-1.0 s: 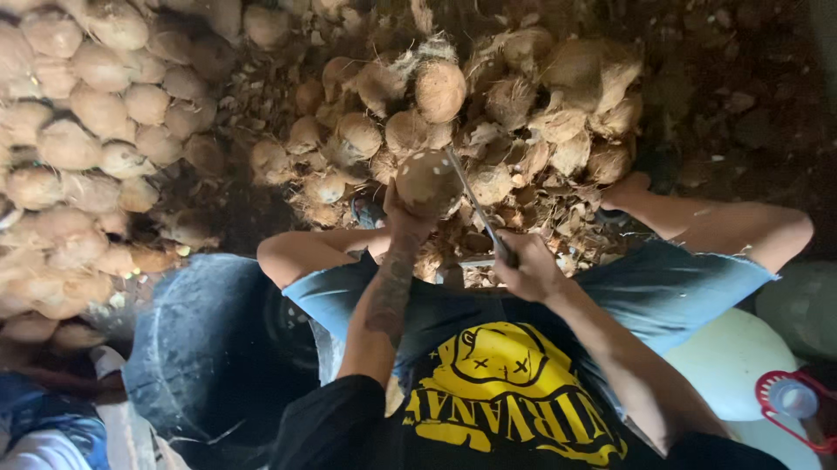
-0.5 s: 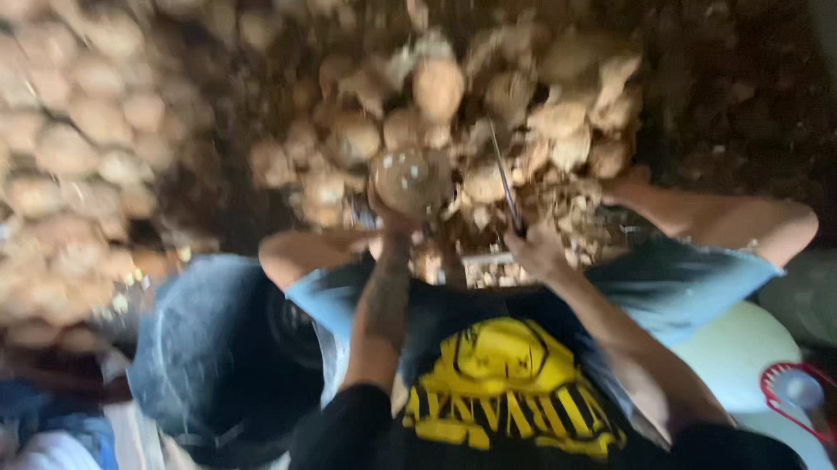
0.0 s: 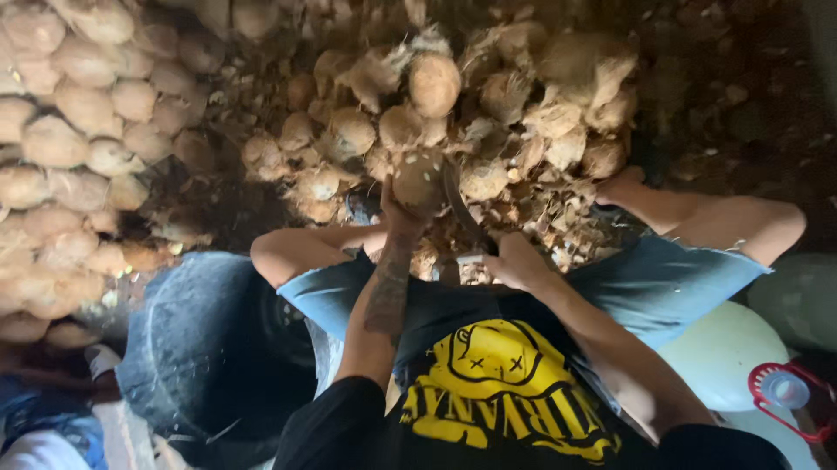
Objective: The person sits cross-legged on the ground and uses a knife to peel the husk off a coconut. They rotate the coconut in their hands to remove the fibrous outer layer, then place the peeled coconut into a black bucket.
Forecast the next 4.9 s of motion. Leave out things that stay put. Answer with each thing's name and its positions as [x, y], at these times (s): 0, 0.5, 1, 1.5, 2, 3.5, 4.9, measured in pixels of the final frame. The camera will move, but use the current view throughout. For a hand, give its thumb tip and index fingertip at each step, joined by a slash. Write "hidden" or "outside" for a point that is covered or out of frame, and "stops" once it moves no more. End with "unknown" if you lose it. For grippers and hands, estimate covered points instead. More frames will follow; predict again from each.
long knife with dark handle: [467, 215] [514, 269] [466, 219] [496, 189] [487, 213] [494, 253] [487, 192]
right hand: [484, 271]/[492, 269] [493, 273]/[488, 283] [482, 287]/[489, 295] [497, 255]/[500, 257] [496, 257]/[500, 258] [486, 263]/[488, 263] [496, 255]/[500, 245]

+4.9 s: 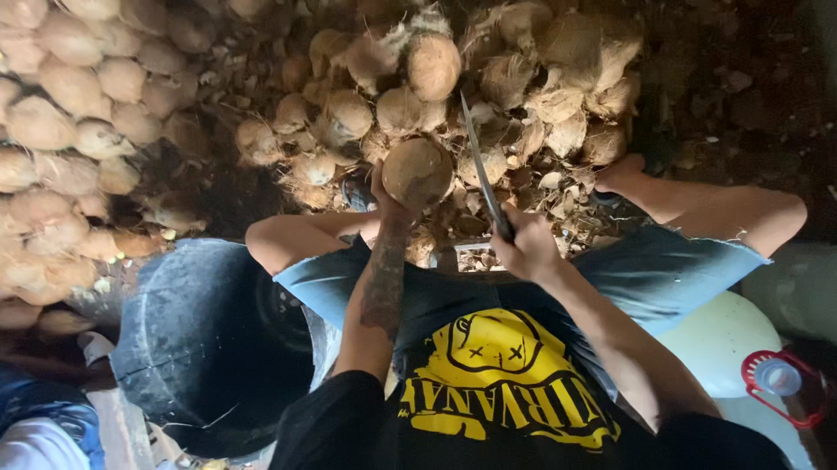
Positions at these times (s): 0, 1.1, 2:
long knife with dark handle: [484, 179] [463, 208] [490, 204]
right hand: [492, 242]/[496, 232] [489, 265]/[489, 255] [486, 246]/[491, 248]

